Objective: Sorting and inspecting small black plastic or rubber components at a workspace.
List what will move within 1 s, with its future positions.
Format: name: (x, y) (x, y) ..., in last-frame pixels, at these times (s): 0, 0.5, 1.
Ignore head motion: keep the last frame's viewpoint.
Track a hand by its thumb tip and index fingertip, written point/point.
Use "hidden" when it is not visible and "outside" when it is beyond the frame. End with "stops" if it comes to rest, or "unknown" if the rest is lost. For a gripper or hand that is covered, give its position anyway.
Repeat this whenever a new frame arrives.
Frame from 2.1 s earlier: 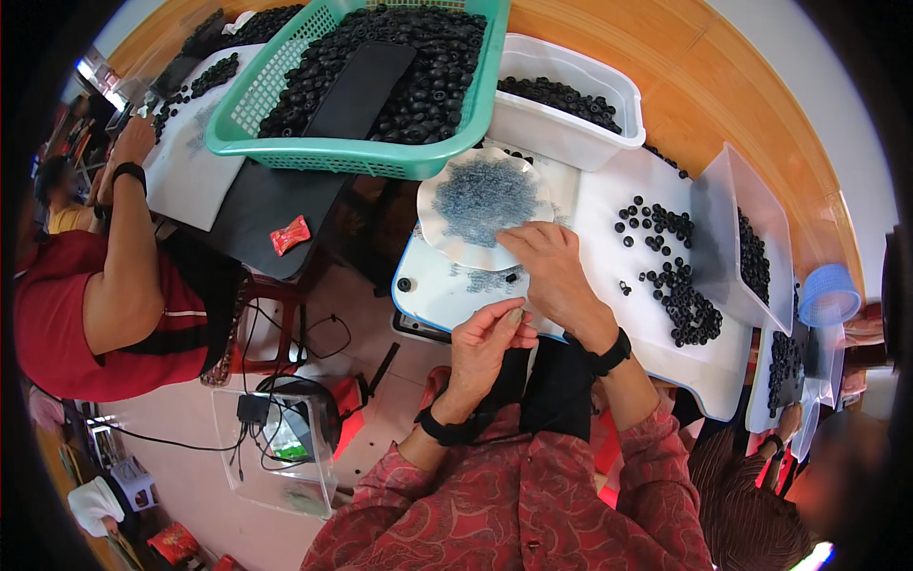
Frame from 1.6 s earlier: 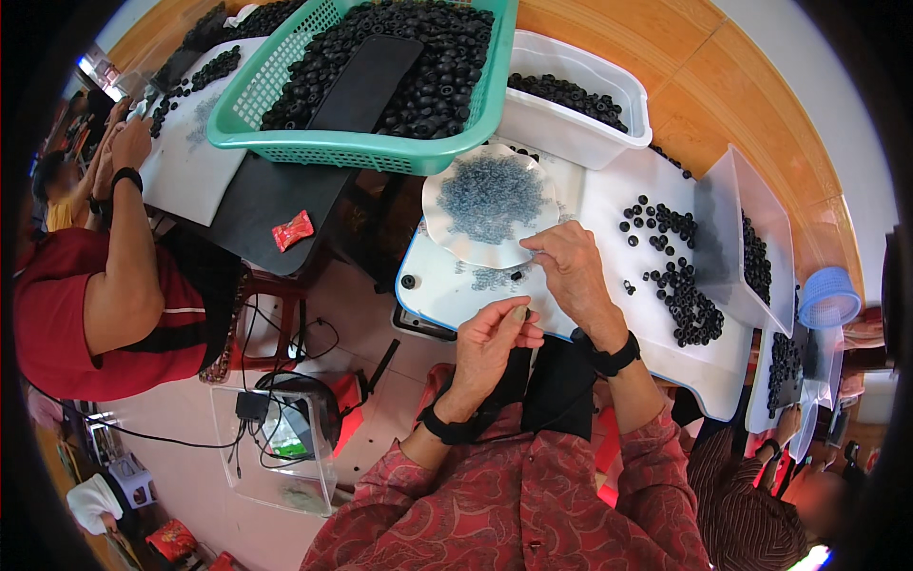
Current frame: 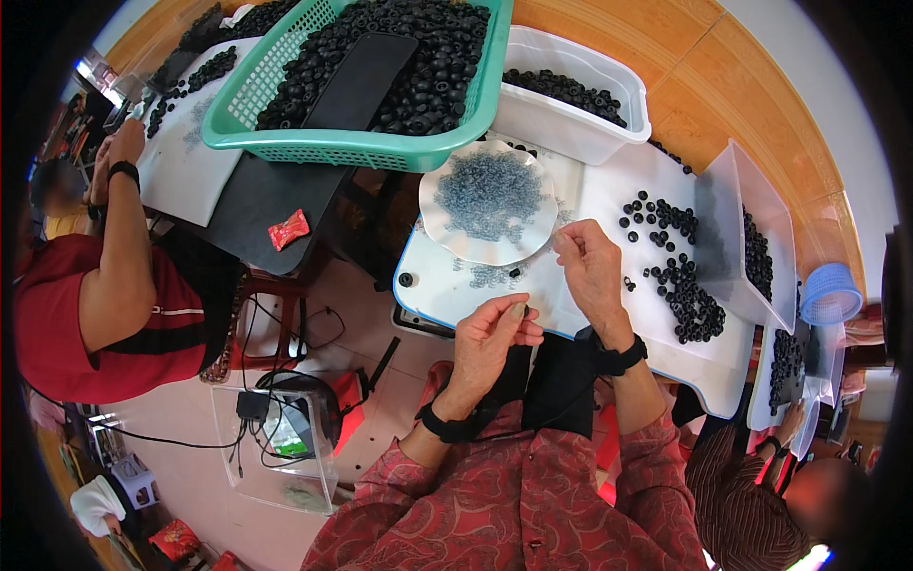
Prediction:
right hand: (557, 238)/(561, 235) (545, 240)/(555, 240) (543, 257)/(530, 238)

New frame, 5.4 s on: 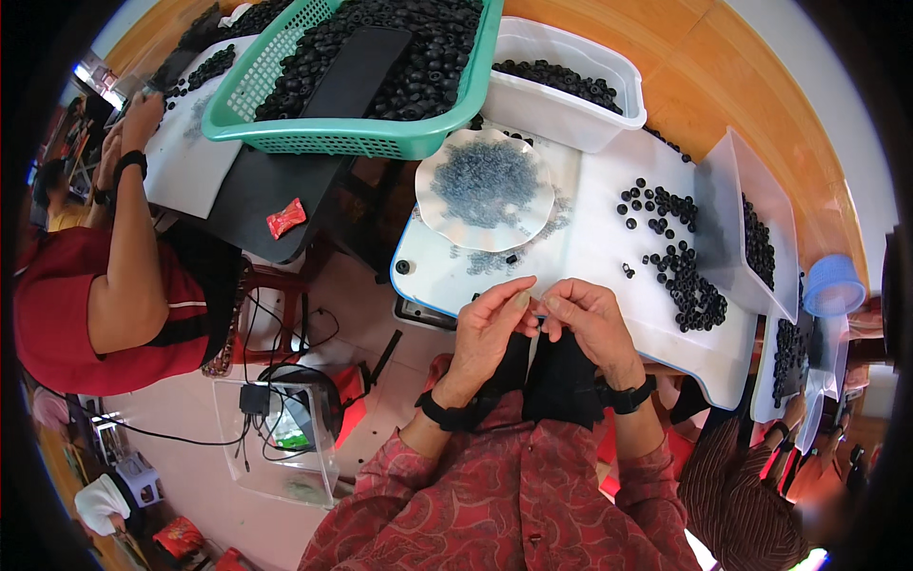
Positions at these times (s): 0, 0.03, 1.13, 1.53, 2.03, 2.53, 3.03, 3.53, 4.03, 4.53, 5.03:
round black plastic housing: hidden hidden hidden (544, 303) (550, 312) (554, 312) (556, 315) (556, 324) (559, 321) (555, 320) (553, 315)
left hand: (519, 296)/(531, 280) (521, 297)/(532, 281) (544, 304)/(551, 305) (527, 292)/(551, 284) (548, 322)/(551, 289) (543, 315)/(553, 294) (546, 317)/(554, 297) (547, 326)/(558, 310) (546, 321)/(559, 305) (548, 322)/(558, 308) (542, 315)/(555, 301)
right hand: (556, 295)/(546, 301) (555, 298)/(545, 305) (562, 308)/(561, 301) (581, 310)/(579, 306) (584, 318)/(583, 314) (576, 320)/(582, 314) (572, 320)/(575, 315) (565, 329)/(571, 320) (575, 319)/(572, 316) (567, 320)/(573, 315) (624, 275)/(628, 267)

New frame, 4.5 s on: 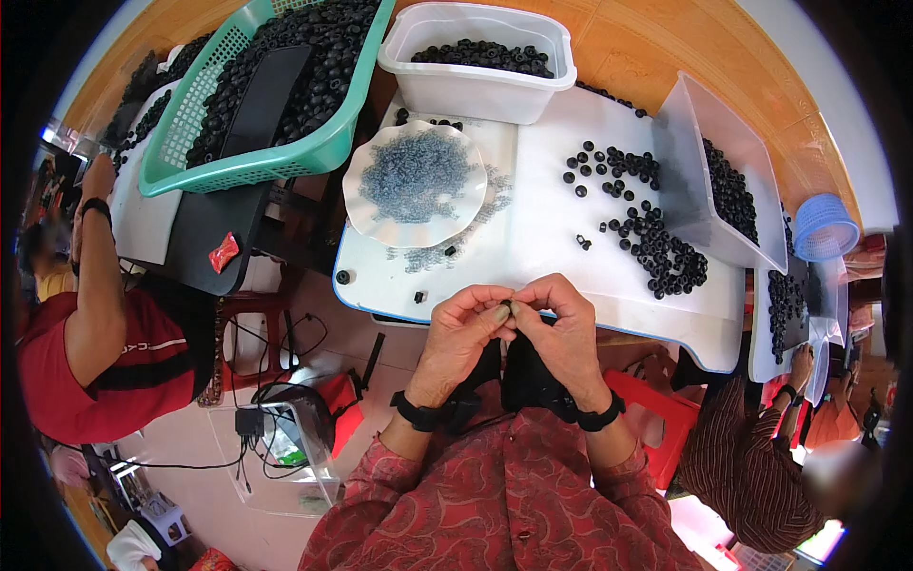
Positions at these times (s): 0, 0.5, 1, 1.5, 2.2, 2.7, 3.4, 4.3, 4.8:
small black cylindrical plunger: (586, 244) (586, 243) (571, 264) (564, 269) (553, 277) (552, 281) (550, 286) (526, 314) (522, 314)
small black cylindrical plunger: (581, 238) (579, 238) (559, 258) (559, 258) (580, 254) stops
right hand: (519, 304)/(524, 298) (584, 246)/(587, 237) (563, 269)/(570, 250) (566, 266)/(572, 248) (561, 281)/(562, 270) (551, 279)/(550, 268) (551, 294)/(553, 281) (530, 320)/(533, 303) (528, 318)/(528, 303)

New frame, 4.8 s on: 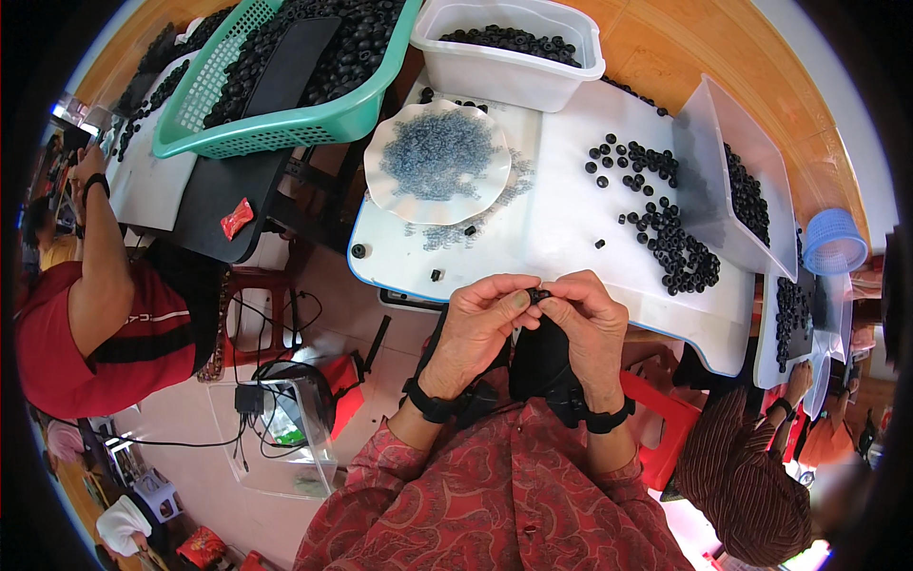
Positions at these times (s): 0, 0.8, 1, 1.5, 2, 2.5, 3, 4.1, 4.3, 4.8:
round black plastic housing: (532, 297) (533, 297) (532, 297) (532, 298) (531, 300) (530, 307) (526, 311) (525, 309) (526, 305) (540, 254)
right hand: (546, 302)/(547, 287) (545, 303)/(547, 289) (545, 303)/(548, 289) (547, 305)/(547, 289) (542, 310)/(544, 296) (543, 320)/(546, 306) (540, 322)/(539, 309) (537, 316)/(540, 304) (534, 312)/(538, 299) (547, 262)/(550, 252)

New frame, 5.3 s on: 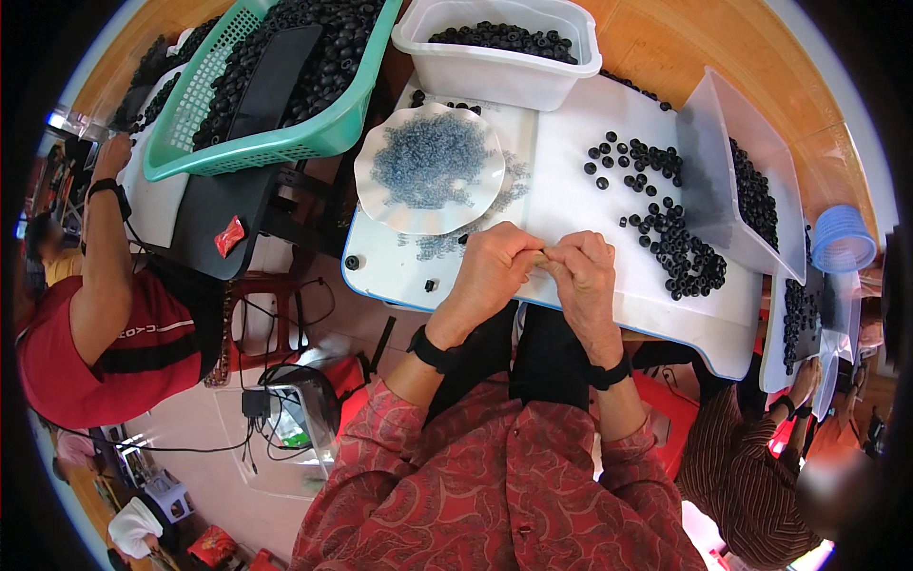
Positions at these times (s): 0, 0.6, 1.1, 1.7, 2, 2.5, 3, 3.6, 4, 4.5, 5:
left hand: (539, 252)/(541, 244) (538, 262)/(547, 254) (554, 282)/(557, 261) (557, 288)/(563, 262) (552, 295)/(557, 271) (554, 286)/(559, 263) (557, 290)/(563, 269) (553, 279)/(558, 260) (545, 281)/(552, 264) (542, 270)/(556, 238) (541, 268)/(548, 237)
right hand: (544, 262)/(552, 254) (559, 264)/(554, 260) (537, 262)/(531, 239) (525, 262)/(511, 265) (524, 264)/(513, 267) (515, 265)/(508, 265) (502, 275)/(503, 272) (505, 268)/(507, 265) (517, 270)/(516, 264) (559, 262)/(562, 255) (554, 254)/(552, 255)

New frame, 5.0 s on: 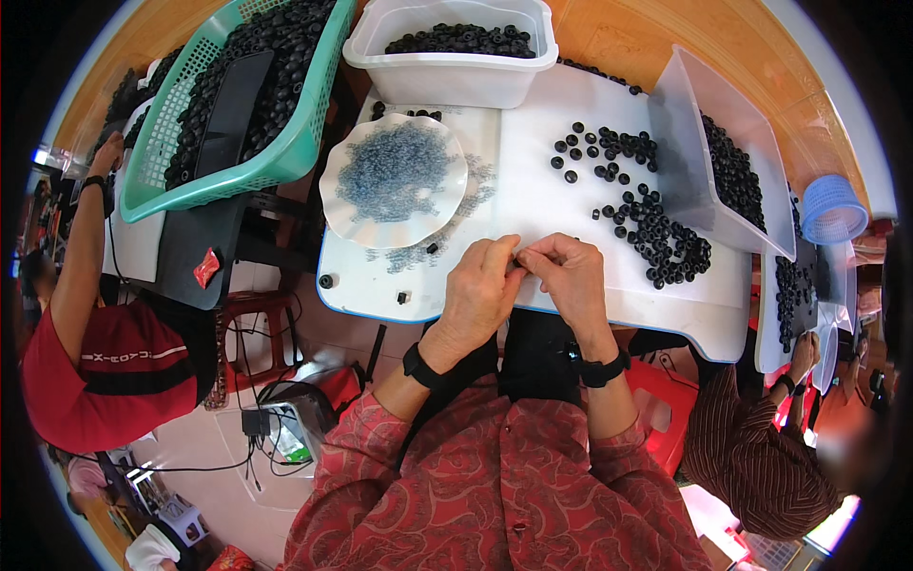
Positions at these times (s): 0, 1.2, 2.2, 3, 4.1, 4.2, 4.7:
round black plastic housing: (515, 261) hidden hidden (512, 271) (518, 317) (522, 322) (518, 331)
left hand: (515, 269)/(518, 238) (517, 272)/(523, 255) (522, 272)/(522, 255) (502, 260)/(512, 252) (512, 323)/(521, 305) (506, 320)/(519, 306) (497, 322)/(518, 314)
right hand: (527, 254)/(526, 254) (516, 247)/(517, 233) (477, 263)/(474, 250) (521, 280)/(525, 265) (531, 327)/(533, 316) (534, 327)/(533, 318) (535, 330)/(530, 326)

